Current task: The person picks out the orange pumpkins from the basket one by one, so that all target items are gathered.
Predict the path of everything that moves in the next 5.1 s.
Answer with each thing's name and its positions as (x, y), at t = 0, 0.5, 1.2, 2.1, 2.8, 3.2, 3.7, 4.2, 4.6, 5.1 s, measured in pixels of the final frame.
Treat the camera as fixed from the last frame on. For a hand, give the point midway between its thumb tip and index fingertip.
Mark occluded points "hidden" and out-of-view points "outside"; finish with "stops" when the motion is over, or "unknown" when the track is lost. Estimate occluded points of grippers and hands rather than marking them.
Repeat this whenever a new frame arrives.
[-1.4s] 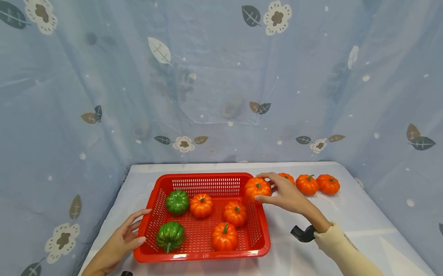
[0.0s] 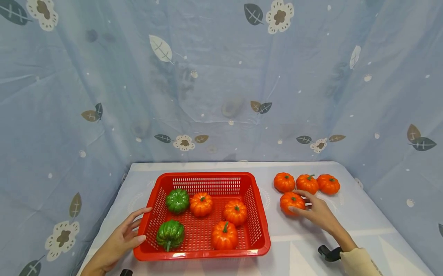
right hand: (291, 200) (292, 201) (279, 180) (226, 180) (205, 192) (199, 197) (197, 203) (194, 208) (194, 206) (194, 200)

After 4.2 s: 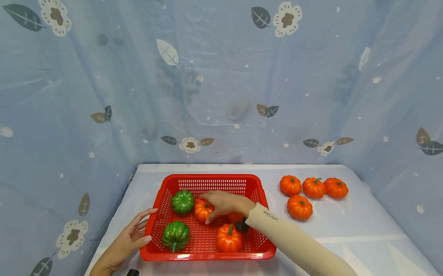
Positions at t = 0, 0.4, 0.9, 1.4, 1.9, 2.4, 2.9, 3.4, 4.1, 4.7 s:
orange pumpkin: (205, 210) (205, 207) (207, 202) (215, 196) (231, 194) (251, 191) (274, 193) (298, 196) (321, 200) (324, 207)
right hand: (199, 210) (199, 208) (199, 202) (209, 196) (224, 193) (245, 190) (269, 192) (294, 193) (318, 197) (321, 204)

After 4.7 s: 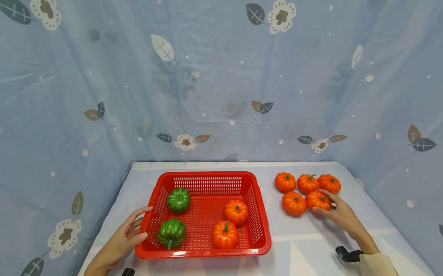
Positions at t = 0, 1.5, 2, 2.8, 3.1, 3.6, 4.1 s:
right hand: (315, 200) (276, 185) (251, 187) (221, 202) (226, 211) (231, 214) (230, 215)

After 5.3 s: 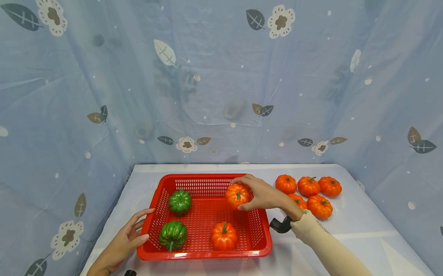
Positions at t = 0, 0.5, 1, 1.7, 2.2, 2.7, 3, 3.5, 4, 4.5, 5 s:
orange pumpkin: (239, 196) (253, 192) (272, 190) (310, 195) (339, 198) (348, 205) (345, 207) stops
right hand: (232, 196) (249, 191) (269, 189) (309, 193) (339, 195) (348, 202) (345, 202) (342, 198) (338, 192) (337, 195) (308, 183)

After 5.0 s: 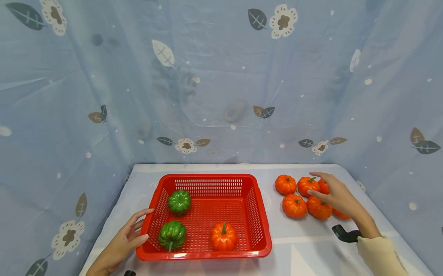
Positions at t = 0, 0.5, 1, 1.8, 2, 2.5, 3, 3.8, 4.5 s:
orange pumpkin: (224, 237) (224, 237) (224, 237) (221, 236) (221, 236) (219, 236) (219, 215) (252, 200) (288, 210)
right hand: (307, 184) (268, 185) (230, 204) (217, 239) (218, 239) (216, 239) (212, 217) (247, 201) (284, 209)

